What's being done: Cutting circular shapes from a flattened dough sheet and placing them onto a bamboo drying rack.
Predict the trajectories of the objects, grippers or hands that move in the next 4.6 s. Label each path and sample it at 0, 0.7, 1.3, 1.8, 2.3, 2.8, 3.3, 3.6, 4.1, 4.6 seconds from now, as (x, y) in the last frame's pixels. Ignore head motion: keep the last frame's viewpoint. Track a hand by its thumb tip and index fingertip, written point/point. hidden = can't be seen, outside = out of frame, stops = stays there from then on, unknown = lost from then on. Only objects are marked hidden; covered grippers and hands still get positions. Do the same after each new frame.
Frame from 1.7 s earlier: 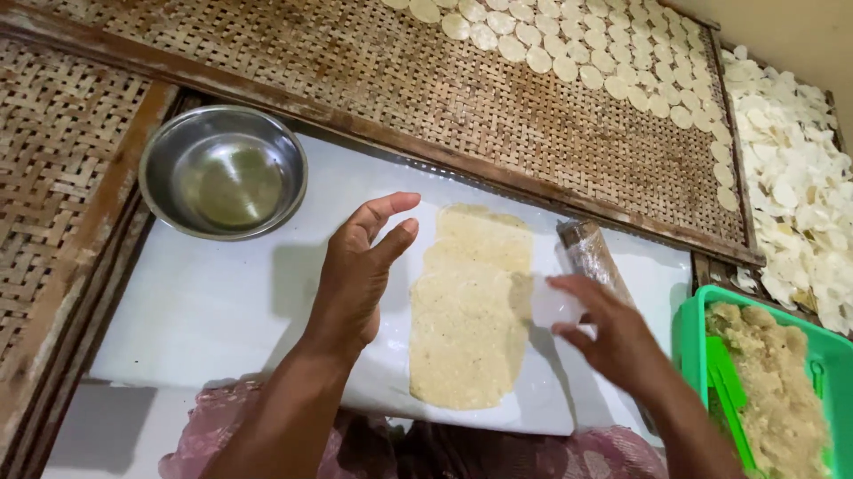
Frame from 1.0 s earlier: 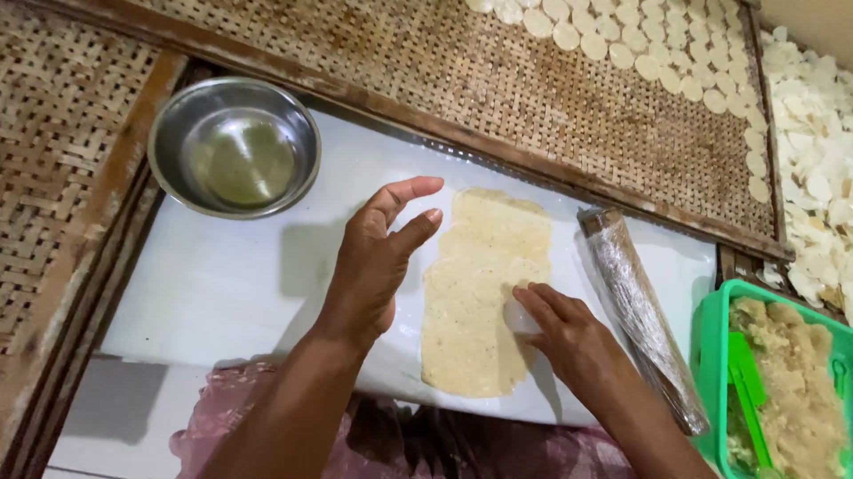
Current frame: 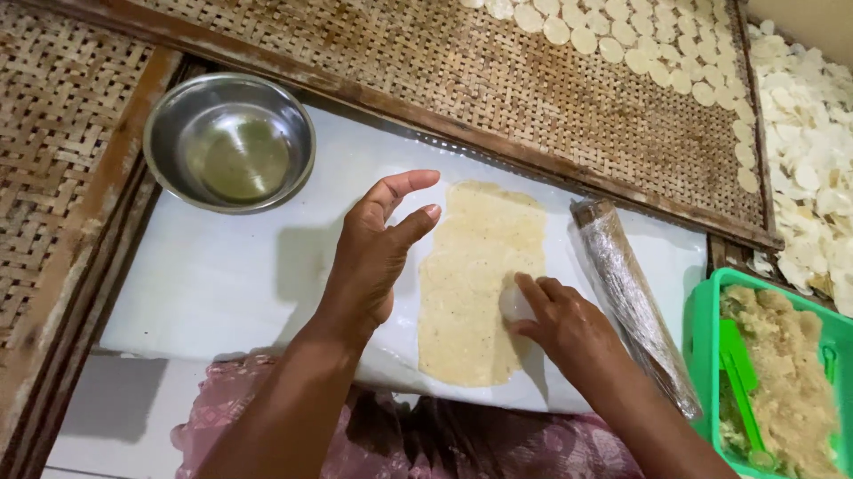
small translucent plastic cutter cup: (518, 302) (522, 306) (531, 342) (516, 346) (511, 346) (510, 345) (530, 349) (593, 345) (602, 333) (602, 333)
left hand: (442, 207)/(437, 169) (433, 216)/(439, 180) (434, 216)/(437, 179) (435, 217)/(438, 176) (429, 218)/(433, 179) (429, 218)/(434, 180) (431, 216)/(433, 207) (423, 208)/(437, 201) (436, 211)/(435, 224) (404, 194)/(424, 228)
right hand: (510, 329)/(525, 279) (525, 333)/(514, 281) (544, 373)/(524, 326) (529, 376)/(510, 330) (521, 382)/(507, 325) (512, 374)/(521, 317) (531, 375)/(532, 319) (587, 360)/(589, 318) (617, 303)/(608, 291) (501, 200)/(505, 206)

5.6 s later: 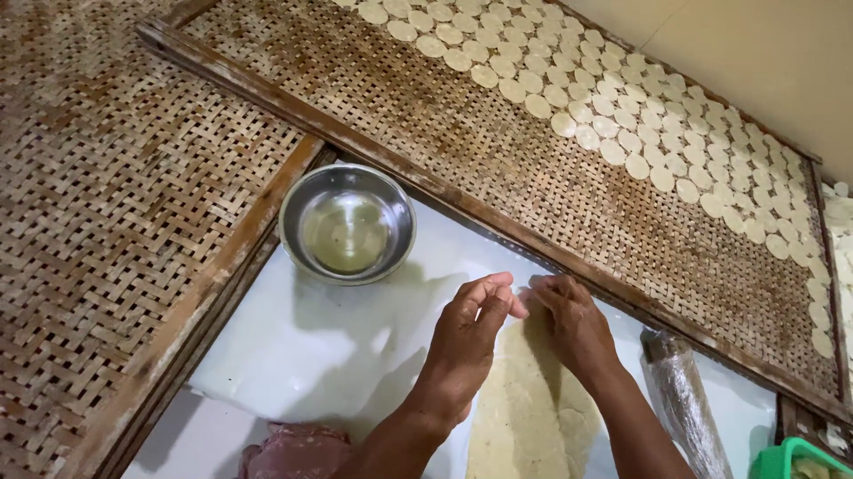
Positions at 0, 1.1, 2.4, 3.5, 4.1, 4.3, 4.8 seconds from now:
left hand: (501, 293)/(514, 284) (506, 295)/(517, 282) (509, 296)/(520, 283) (512, 293)/(522, 280) (508, 295)/(526, 300) (509, 296)/(528, 313) (509, 293)/(527, 315)
right hand: (540, 311)/(528, 294) (518, 320)/(520, 292) (520, 360)/(512, 339) (496, 373)/(501, 351) (501, 384)/(493, 368) (502, 388)/(493, 379) (464, 454)/(463, 438)

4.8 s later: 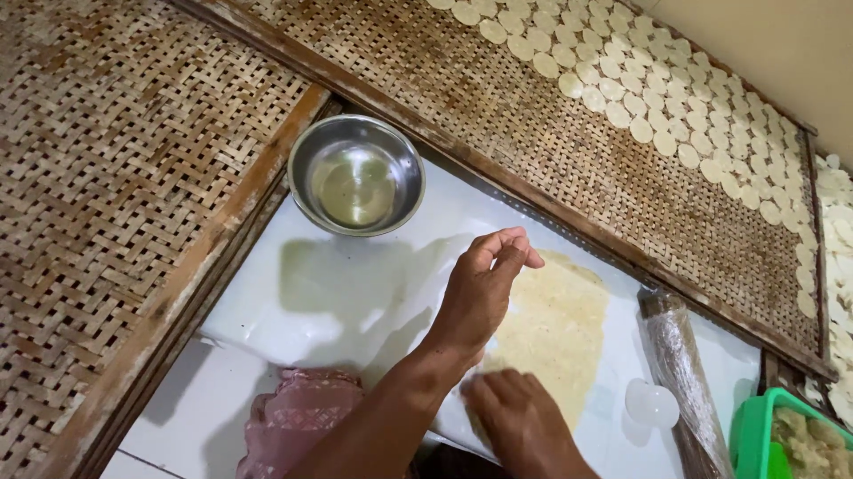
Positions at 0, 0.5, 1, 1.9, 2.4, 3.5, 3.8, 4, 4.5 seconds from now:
large folded dough offcut: hidden (498, 426) (490, 403) (489, 409) (501, 411) (519, 417) (516, 427) (524, 433) (526, 437)
right hand: (469, 406)/(468, 392) (493, 453)/(493, 446) (498, 398)/(494, 367) (492, 414)/(481, 377) (505, 436)/(506, 428) (529, 447)/(539, 417) (532, 466)/(523, 437) (496, 468)/(528, 455) (518, 469)/(529, 442)

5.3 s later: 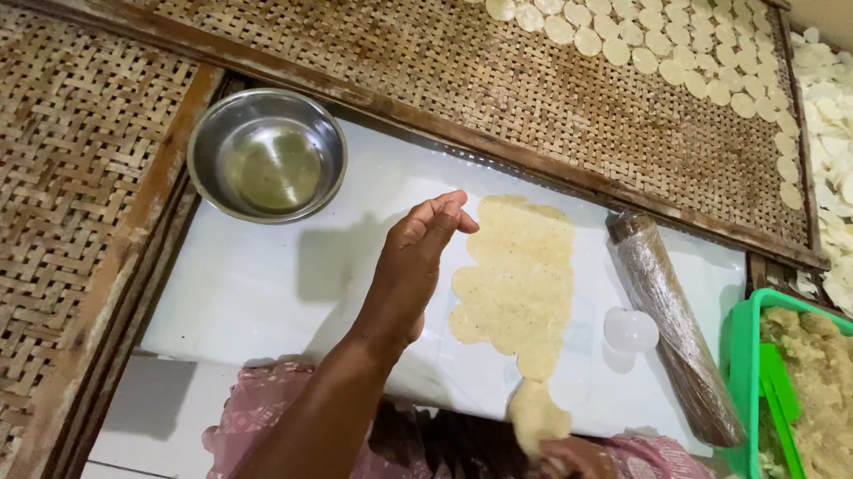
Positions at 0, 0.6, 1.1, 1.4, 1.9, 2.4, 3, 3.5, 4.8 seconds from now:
plastic-wrapped wooden rolling pin: (673, 329) (673, 329) (679, 334) (670, 332) (681, 339) (747, 224) stops
large folded dough offcut: (537, 416) (627, 399) (595, 379) stops
thin dough trimming strip: hidden hidden hidden hidden hidden hidden (519, 202) (507, 204) (554, 207)
left hand: (451, 212)/(469, 240) (454, 216)/(471, 243) (448, 218)/(466, 241) (447, 222)/(452, 215) (452, 220)/(453, 229) (442, 207)/(458, 224) (437, 222)/(451, 233) (447, 226)/(460, 234) (446, 233)/(459, 242)
right hand: (551, 470)/(551, 450) (649, 425)/(644, 401) (658, 367)/(665, 325) (655, 370)/(671, 318) (652, 379)/(675, 326) (648, 284)/(638, 247) (519, 211)/(501, 187) (511, 211)/(516, 203) (562, 222)/(562, 204)

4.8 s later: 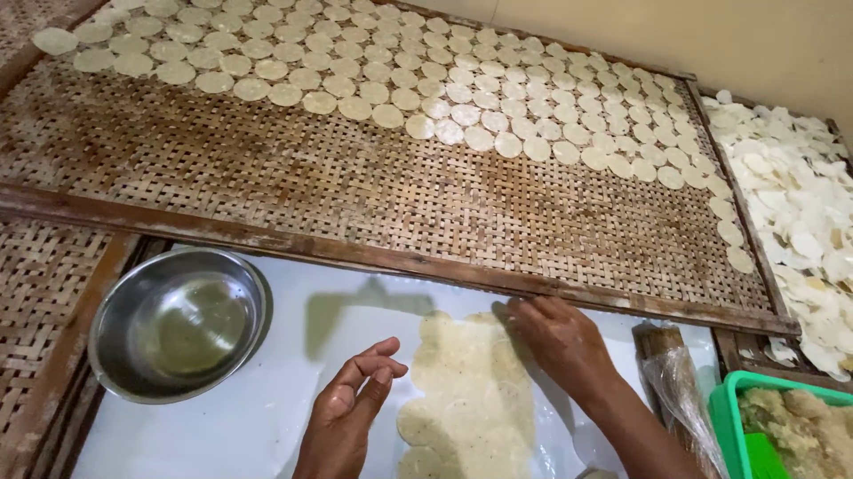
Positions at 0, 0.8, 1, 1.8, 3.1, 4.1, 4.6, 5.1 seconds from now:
thin dough trimming strip: (504, 314) (504, 320) (500, 323) (549, 338) (534, 370) (539, 399) (540, 435) (592, 472)
right hand: (516, 328)/(512, 310) (510, 331)/(495, 299) (506, 334)/(492, 313) (572, 336)/(565, 325) (540, 377)/(541, 372) (551, 405)/(552, 380) (561, 447)/(539, 410) (602, 469)/(593, 460)

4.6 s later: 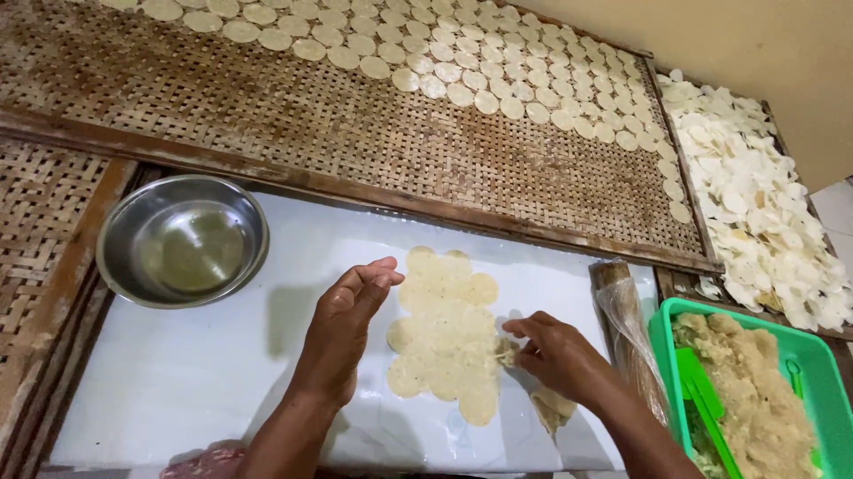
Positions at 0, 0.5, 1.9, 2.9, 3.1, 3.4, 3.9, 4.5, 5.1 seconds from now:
thin dough trimming strip: (507, 351) (548, 375) hidden hidden hidden hidden hidden hidden hidden
left hand: (386, 281)/(402, 289) (387, 282)/(403, 290) (390, 280)/(405, 286) (388, 281)/(403, 288) (388, 281)/(404, 289) (387, 281)/(404, 290) (383, 283)/(400, 286) (373, 282)/(394, 286) (380, 289)/(376, 292)
right hand: (524, 360)/(506, 331) (557, 371)/(550, 366) (524, 403)/(509, 384) (497, 395)/(503, 393) (498, 388)/(501, 387) (489, 368)/(494, 366) (599, 389)/(585, 383) (583, 403)/(591, 397) (511, 347)/(505, 331)

